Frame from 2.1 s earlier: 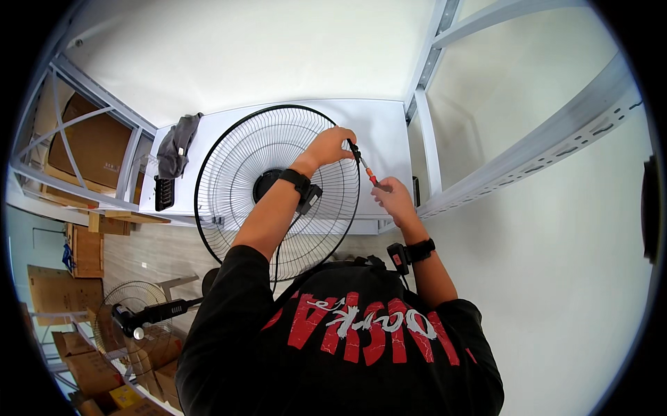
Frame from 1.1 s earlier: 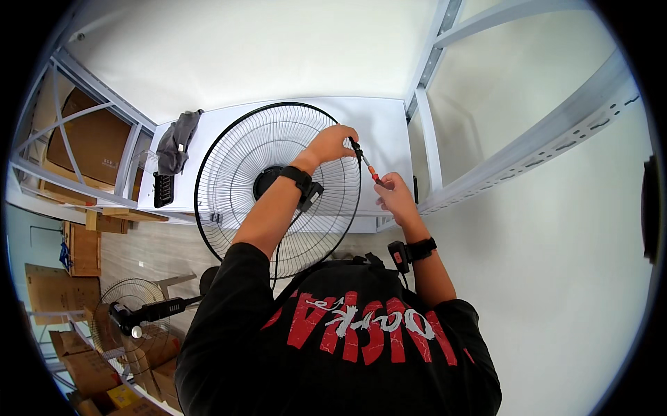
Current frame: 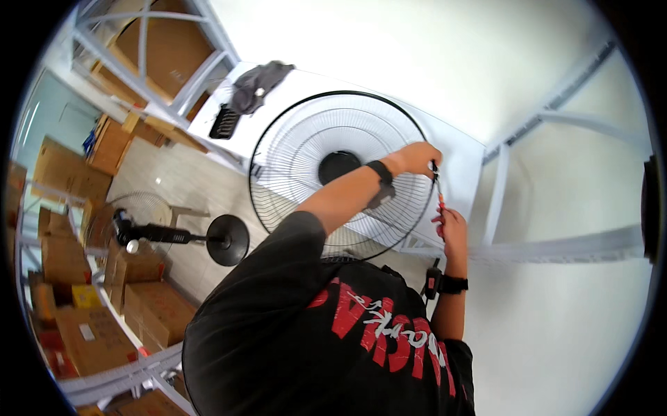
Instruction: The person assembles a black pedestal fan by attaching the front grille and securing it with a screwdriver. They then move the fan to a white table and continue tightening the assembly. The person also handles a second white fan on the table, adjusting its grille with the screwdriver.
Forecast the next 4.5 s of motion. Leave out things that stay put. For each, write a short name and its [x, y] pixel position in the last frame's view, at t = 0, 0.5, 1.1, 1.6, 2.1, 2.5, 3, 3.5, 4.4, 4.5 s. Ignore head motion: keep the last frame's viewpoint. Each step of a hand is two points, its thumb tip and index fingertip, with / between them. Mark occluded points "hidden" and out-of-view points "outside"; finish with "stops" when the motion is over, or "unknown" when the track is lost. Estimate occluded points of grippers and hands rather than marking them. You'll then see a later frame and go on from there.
left hand: [431, 177]/[435, 165] [427, 175]/[432, 164] [425, 169]/[431, 162] stops

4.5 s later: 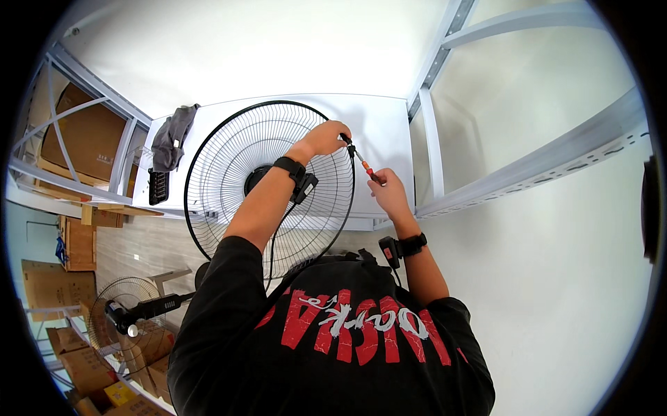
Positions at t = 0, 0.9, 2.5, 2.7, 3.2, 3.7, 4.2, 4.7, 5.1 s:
red-handled screwdriver: [369, 171] [364, 145] [367, 185] [366, 185] [367, 181] [363, 176] stops
right hand: [369, 182]/[375, 180] [354, 158]/[356, 165] [374, 198]/[368, 193] [372, 197]/[366, 191] [374, 191]/[370, 187] [367, 188]/[363, 185] [364, 183]/[366, 187] stops

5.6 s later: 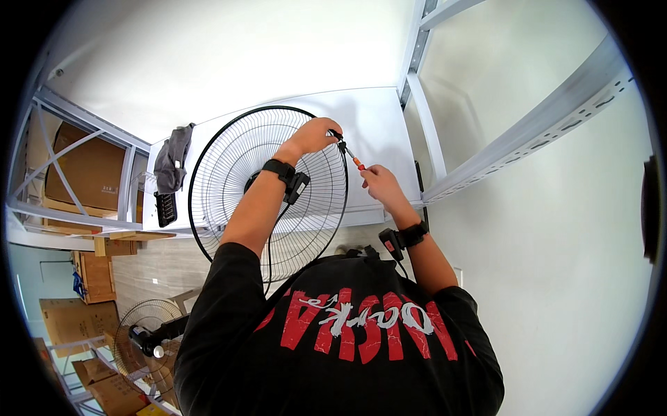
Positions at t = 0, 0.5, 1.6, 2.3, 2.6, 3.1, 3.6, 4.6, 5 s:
red-handled screwdriver: [360, 165] [360, 168] [357, 166] [354, 138] [350, 142] [353, 155] [343, 143] [399, 128] [405, 141]
black fan rim ring: [268, 193] [268, 194] [265, 196] [265, 195] [266, 197] [268, 197] [269, 196] [290, 170] [294, 160]
left hand: [335, 140]/[339, 134] [335, 140]/[339, 133] [331, 138]/[334, 133] [336, 150]/[341, 143] [337, 153]/[343, 146] [302, 157]/[307, 144] [202, 247]/[197, 248] [197, 192]/[198, 187] [189, 233]/[186, 234]
right hand: [362, 174]/[364, 176] [361, 177]/[368, 174] [363, 177]/[365, 170] [341, 157]/[345, 159] [340, 160]/[348, 160] [344, 172]/[354, 171] [343, 164]/[351, 158] [385, 139]/[388, 135] [388, 146]/[392, 147]

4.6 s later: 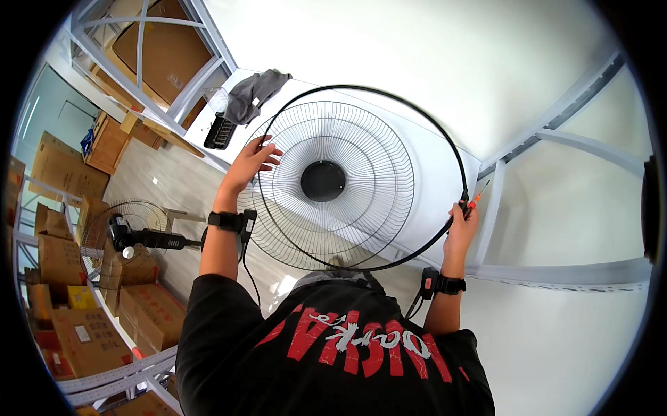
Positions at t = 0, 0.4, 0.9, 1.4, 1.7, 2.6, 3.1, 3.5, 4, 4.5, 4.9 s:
red-handled screwdriver: [472, 204] [469, 217] [468, 215] [446, 226] [436, 237] [434, 225] [452, 196] [420, 156] [176, 202] [120, 305] [102, 238]
black fan rim ring: [362, 178] [371, 172] [377, 159] [355, 167] [355, 171] [343, 172] [339, 160] [263, 117] [129, 250] [137, 339] [109, 292]
wire front fan grille with black hub: [323, 181] [323, 181] [323, 181] [345, 170] stops
left hand: [272, 144]/[272, 138] [233, 171]/[227, 169] [261, 221]/[266, 218] [299, 215]/[312, 221] [288, 224]/[294, 215] [282, 194]/[268, 176] [265, 192]/[250, 170] [191, 229]/[170, 211] [163, 326]/[155, 317] [125, 334]/[109, 326] [100, 312]/[96, 308]
right hand: [456, 205]/[459, 204] [455, 212]/[456, 215] [466, 204]/[466, 209] [433, 221]/[438, 225] [423, 228]/[427, 234] [423, 229]/[426, 230] [438, 202]/[445, 194] [402, 171]/[407, 147] [182, 219]/[168, 201] [126, 308]/[117, 305] [105, 246]/[99, 239]

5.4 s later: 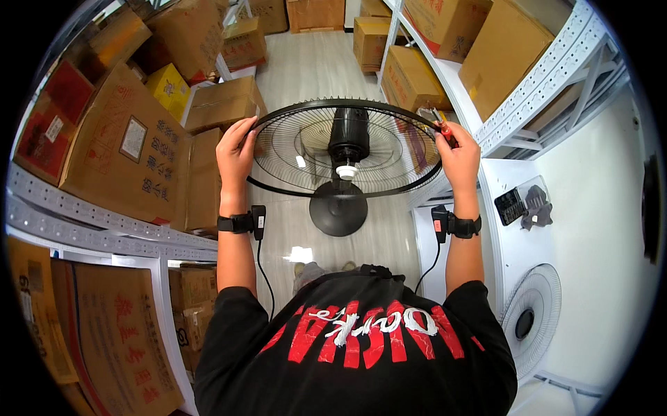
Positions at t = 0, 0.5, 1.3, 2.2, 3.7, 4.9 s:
red-handled screwdriver: [445, 131] [447, 145] [443, 142] [455, 164] [450, 176] [455, 153]
black fan rim ring: [344, 148] [346, 157] [351, 149] [353, 155] [355, 179] [356, 156]
left hand: [254, 130]/[254, 118] [265, 136]/[266, 124] [267, 135]/[268, 125] [261, 138]/[262, 124] [284, 186]/[282, 184] [291, 193]/[292, 191]
right hand: [440, 135]/[442, 125] [436, 146]/[440, 135] [435, 144]/[440, 130] [442, 168]/[445, 163] [437, 179]/[441, 178] [442, 153]/[446, 157]

